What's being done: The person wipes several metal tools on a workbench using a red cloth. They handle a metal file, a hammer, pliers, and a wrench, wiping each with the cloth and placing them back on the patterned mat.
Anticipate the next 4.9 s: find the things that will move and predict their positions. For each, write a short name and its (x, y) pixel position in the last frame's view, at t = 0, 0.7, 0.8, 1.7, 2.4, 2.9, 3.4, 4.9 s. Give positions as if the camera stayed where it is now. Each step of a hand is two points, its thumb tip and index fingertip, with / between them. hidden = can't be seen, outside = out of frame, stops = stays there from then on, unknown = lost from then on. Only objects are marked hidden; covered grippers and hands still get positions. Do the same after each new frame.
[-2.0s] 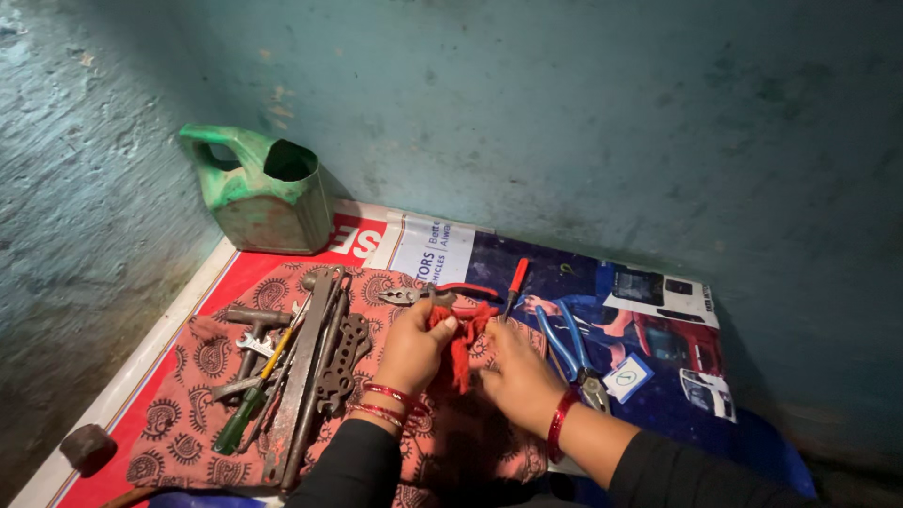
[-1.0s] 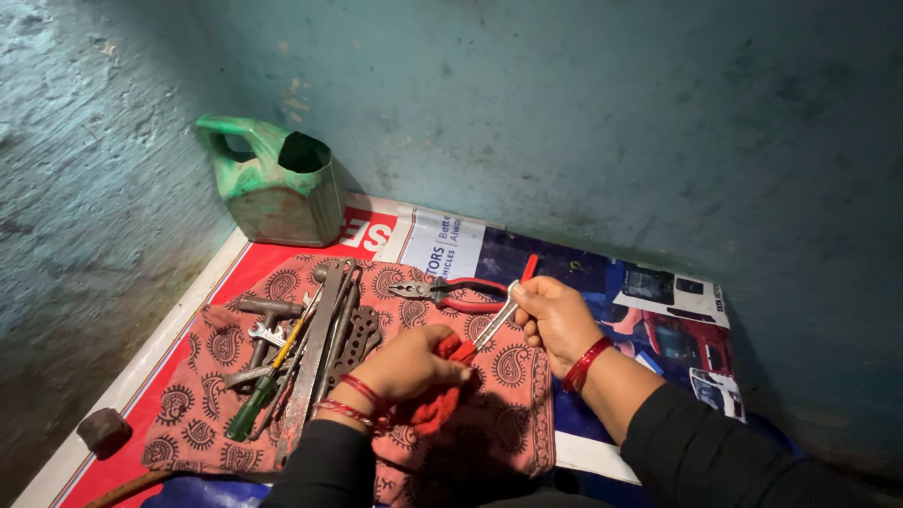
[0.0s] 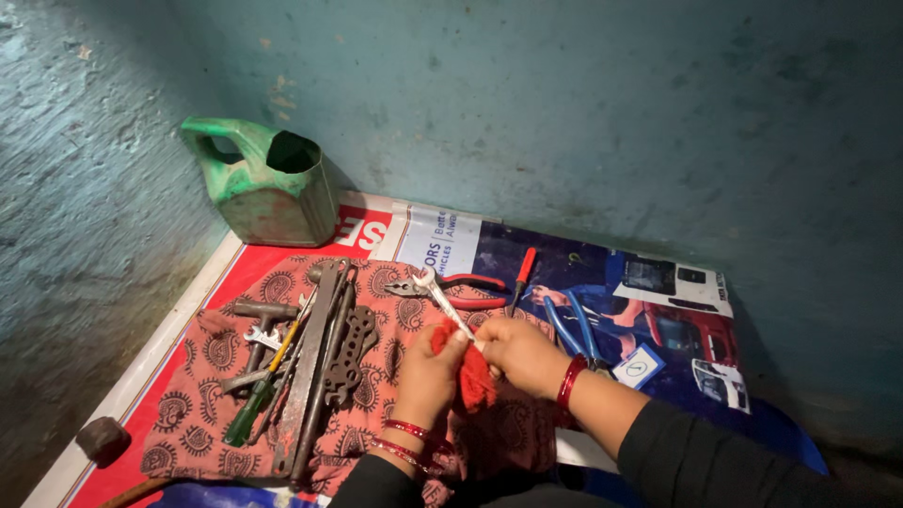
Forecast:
red cloth: (470, 370) (448, 340) (438, 339) (451, 366) (453, 377) (458, 376) (445, 350) (442, 348)
silver open-ended wrench: (449, 309) (435, 305) (440, 314) (448, 342) hidden hidden (464, 299) (434, 322)
blue-handled pliers: (580, 340) (580, 340) (580, 340) (580, 340) (580, 340) (580, 340) hidden (665, 307)
left hand: (464, 329)/(464, 328) (447, 334)/(435, 328) (432, 347)/(430, 339) (439, 371)/(439, 357) (439, 377)/(442, 366) (454, 372)/(449, 370) (436, 366)/(428, 346) (441, 353)/(426, 338)
right hand: (475, 347)/(475, 356) (474, 370)/(470, 331) (472, 348)/(476, 299) (455, 334)/(457, 321) (451, 350)/(458, 341) (464, 349)/(468, 341) (510, 286)/(506, 289) (556, 327)/(543, 292)

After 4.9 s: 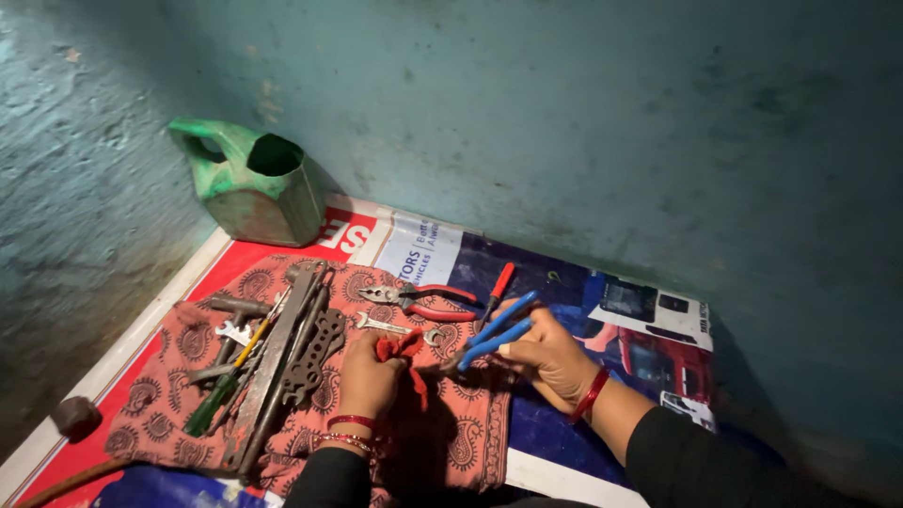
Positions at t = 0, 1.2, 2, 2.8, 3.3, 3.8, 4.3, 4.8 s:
red cloth: (404, 356) (390, 428) (366, 341) (401, 374) (351, 368) (399, 360) (406, 370) (364, 361)
blue-handled pliers: (487, 340) (428, 383) (424, 391) (432, 397) (419, 396) (425, 400) (435, 405) (423, 400)
left hand: (402, 360)/(388, 344) (381, 413)/(384, 386) (372, 367)/(369, 349) (398, 382)/(394, 374) (351, 365)/(343, 357) (400, 365)/(385, 360) (409, 386)/(396, 368) (361, 371)/(348, 361)
right hand: (504, 344)/(500, 308) (461, 383)/(459, 380) (446, 439)/(454, 392) (447, 432)/(455, 389) (448, 437)/(460, 410) (462, 423)/(457, 416) stops

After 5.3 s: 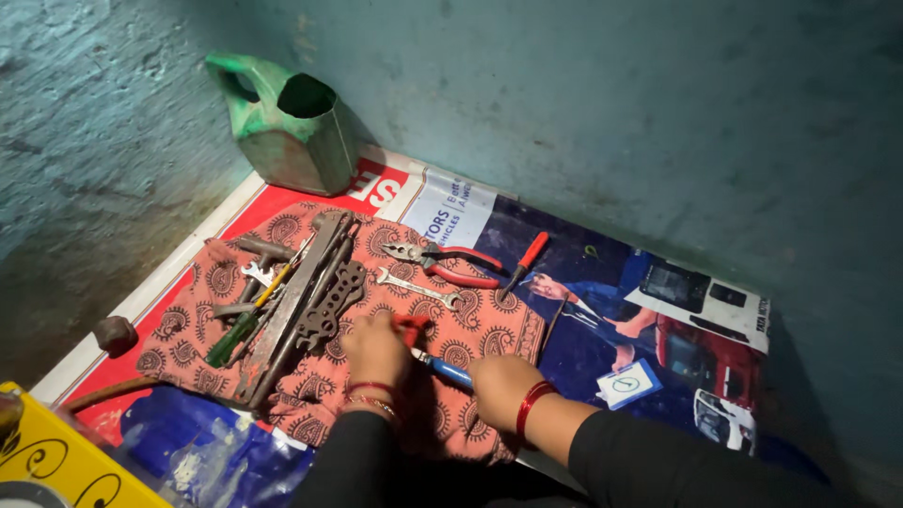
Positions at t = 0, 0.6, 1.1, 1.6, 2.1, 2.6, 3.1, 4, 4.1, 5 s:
red cloth: (411, 329) (373, 306) (401, 297) (398, 246) (366, 268) (380, 298) (374, 341) (363, 298) (353, 309) (405, 285)
blue-handled pliers: (443, 368) (446, 340) (429, 326) (422, 297) (435, 309) (442, 299) (439, 302) (411, 312) (409, 310) (433, 319)
left hand: (403, 327)/(398, 321) (362, 299)/(369, 288) (399, 284)/(402, 260) (391, 251)/(393, 231) (354, 251)/(372, 230) (367, 281)/(380, 267) (383, 334)/(390, 307) (374, 312)/(371, 301) (354, 293)/(355, 283) (395, 296)/(406, 279)
right hand: (488, 395)/(478, 386) (473, 390)/(468, 368) (435, 354)/(446, 355) (421, 325)/(441, 316) (426, 347)/(438, 339) (442, 337)/(464, 326) (457, 336)/(450, 318) (408, 348)/(396, 318) (410, 345)/(402, 316) (440, 341)/(424, 320)

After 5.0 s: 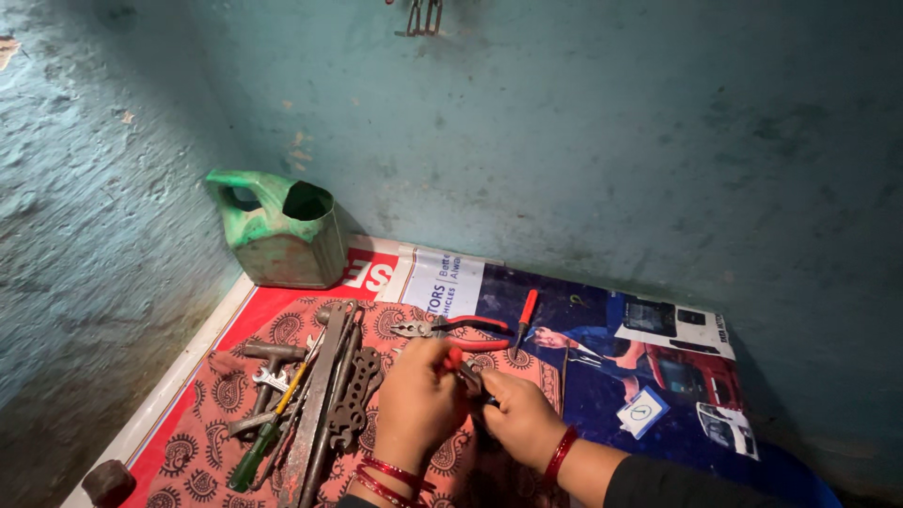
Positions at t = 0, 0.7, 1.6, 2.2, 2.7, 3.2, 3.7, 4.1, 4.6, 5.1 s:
red cloth: (451, 360) (454, 379) (333, 317) (472, 367) (425, 347) (470, 380) (466, 404) (461, 417) (496, 418) (493, 416)
blue-handled pliers: (477, 387) (478, 383) (477, 387) (485, 380) (491, 375) (491, 369) (483, 398) (487, 394) (512, 396) (542, 399)
left hand: (444, 372)/(452, 354) (476, 389)/(457, 379) (356, 326)/(352, 311) (486, 358)/(471, 354) (407, 324)/(420, 318) (463, 377)/(459, 355) (470, 412)/(476, 375) (448, 433)/(457, 396) (495, 431)/(495, 394) (492, 424)/(489, 409)
right hand: (487, 406)/(469, 389) (489, 407)/(473, 389) (475, 408)/(477, 391) (484, 405)/(470, 395) (491, 392)/(478, 353) (501, 396)/(490, 358) (494, 432)/(472, 384) (505, 401)/(484, 372) (530, 391)/(514, 372) (573, 371)/(562, 361)

